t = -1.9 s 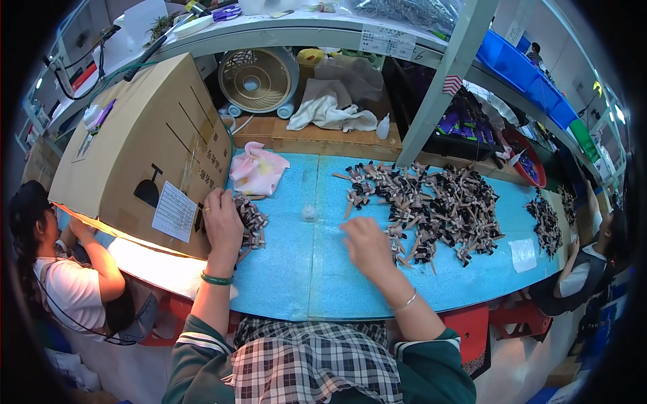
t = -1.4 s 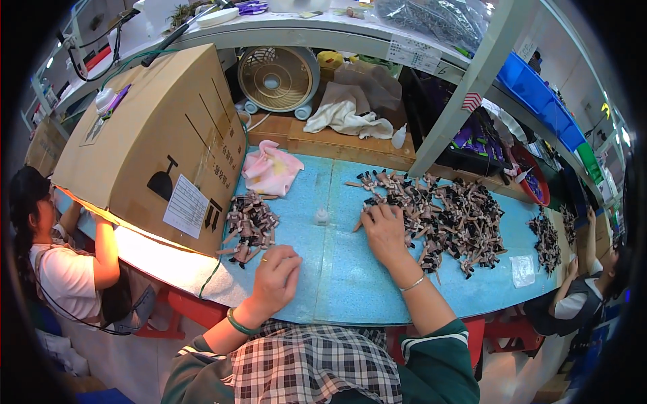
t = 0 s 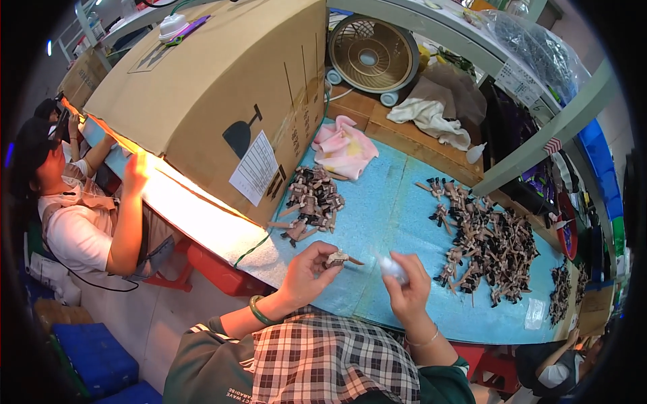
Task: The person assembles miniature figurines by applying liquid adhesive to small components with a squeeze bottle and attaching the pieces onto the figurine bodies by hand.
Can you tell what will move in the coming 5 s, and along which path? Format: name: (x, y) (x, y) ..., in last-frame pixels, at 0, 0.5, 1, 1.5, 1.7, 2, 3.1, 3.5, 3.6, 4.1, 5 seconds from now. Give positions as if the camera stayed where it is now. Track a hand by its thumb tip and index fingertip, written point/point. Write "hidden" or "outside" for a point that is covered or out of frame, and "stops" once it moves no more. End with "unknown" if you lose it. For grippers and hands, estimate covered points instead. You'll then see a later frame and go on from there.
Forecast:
small white glue squeeze bottle: (392, 269) (393, 308) (389, 308) (388, 308) stops
right hand: (385, 273)/(390, 256) (385, 311)/(398, 302) (382, 312)/(394, 302) (381, 312)/(392, 302) stops

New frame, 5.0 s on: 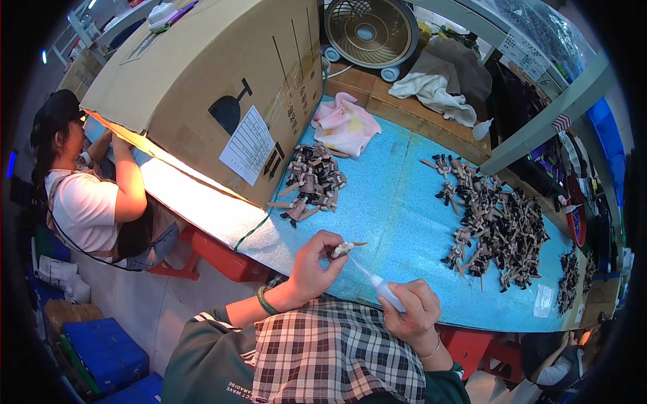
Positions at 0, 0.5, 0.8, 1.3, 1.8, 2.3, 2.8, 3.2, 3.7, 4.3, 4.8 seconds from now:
miniature beige and black figurine body: (341, 249) (341, 250) (339, 248) (339, 248) (340, 249) (341, 250) (340, 249) (339, 248) (326, 249) (243, 257) (201, 280)
small white glue squeeze bottle: (387, 292) (387, 289) (387, 291) (387, 289) (387, 290) (384, 290) (389, 289) (392, 288) (411, 189) (399, 166) (399, 166)
left hand: (345, 257)/(340, 244) (345, 257)/(340, 244) (343, 259)/(339, 244) (343, 258)/(339, 244) (344, 259)/(339, 245) (344, 260)/(340, 246) (344, 258)/(340, 245) (343, 257)/(339, 244) (331, 255)/(324, 242) (252, 259)/(239, 256) (210, 282)/(199, 280)

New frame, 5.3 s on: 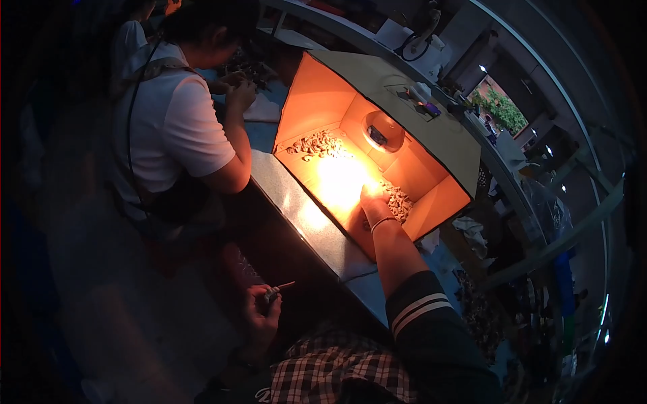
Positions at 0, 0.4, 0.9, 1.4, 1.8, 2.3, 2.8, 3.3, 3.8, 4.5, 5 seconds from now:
miniature beige and black figurine body: (270, 295) (280, 299) (284, 304) (293, 302) (332, 306) (401, 320) (417, 322) (415, 321) stops
tiny gray figurine component: hidden hidden hidden hidden (360, 297) (418, 315) (425, 320) (421, 320) (417, 317) stops
left hand: (279, 298)/(270, 294) (288, 302)/(279, 298) (292, 306)/(285, 302) (299, 306)/(291, 300) (335, 310)/(331, 306) (398, 324)/(402, 313) (408, 328)/(415, 317) (405, 328)/(413, 318) (410, 323)/(416, 309) (411, 326)/(412, 314) (409, 328)/(412, 317)
right hand: (363, 189)/(365, 192) (361, 184)/(365, 188) (352, 188)/(356, 190) (339, 194)/(339, 192) (360, 300)/(360, 293) (418, 321)/(423, 320) (425, 333)/(430, 324) (421, 333)/(424, 324) (420, 329)/(422, 323) (414, 319)/(412, 317) (416, 316)/(416, 318)

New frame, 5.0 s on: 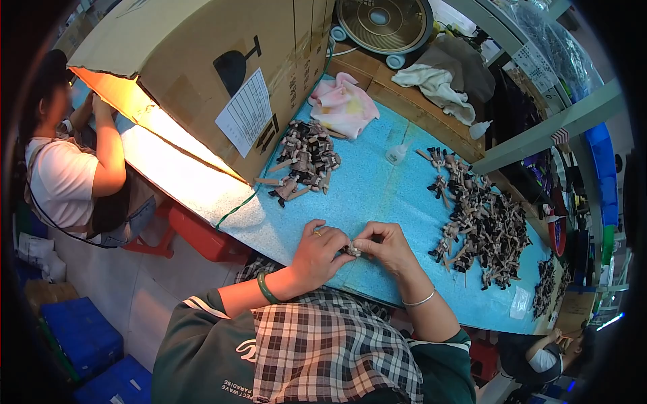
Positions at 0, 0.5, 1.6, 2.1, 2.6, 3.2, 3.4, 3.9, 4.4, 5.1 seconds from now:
miniature beige and black figurine body: (349, 249) (348, 247) (346, 237) (349, 240) (348, 241) (344, 248) (347, 246) (348, 240) stops
tiny gray figurine component: (354, 250) (353, 247) (350, 233) (351, 233) (348, 235) (347, 240) (350, 241) (350, 236) stops
left hand: (351, 258)/(346, 245) (347, 256)/(346, 242) (348, 244)/(346, 229) (342, 243)/(349, 231) (338, 246)/(346, 236) (335, 249)/(337, 246) (338, 253)/(341, 247) (338, 246)/(344, 233) stops
right hand: (353, 242)/(357, 243) (353, 239)/(355, 239) (358, 244)/(359, 233) (357, 242)/(358, 233) (367, 244)/(362, 231) (359, 245)/(368, 227) (347, 252)/(357, 232) (354, 247)/(360, 235) (358, 248)/(358, 239) (358, 245)/(355, 237)

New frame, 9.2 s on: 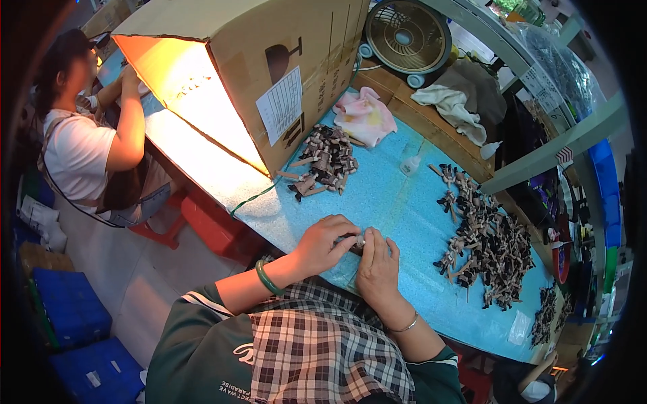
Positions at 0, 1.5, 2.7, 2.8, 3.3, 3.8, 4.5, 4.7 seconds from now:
miniature beige and black figurine body: (358, 244) (352, 246) (352, 247) (353, 245) (352, 246) (351, 247) (351, 248) (343, 246)
left hand: (353, 240)/(355, 227) (350, 245)/(352, 242) (351, 245)/(354, 242) (349, 245)/(353, 242) (350, 244)/(353, 242) (346, 247)/(354, 239) (349, 256)/(354, 232) (343, 252)/(349, 232)

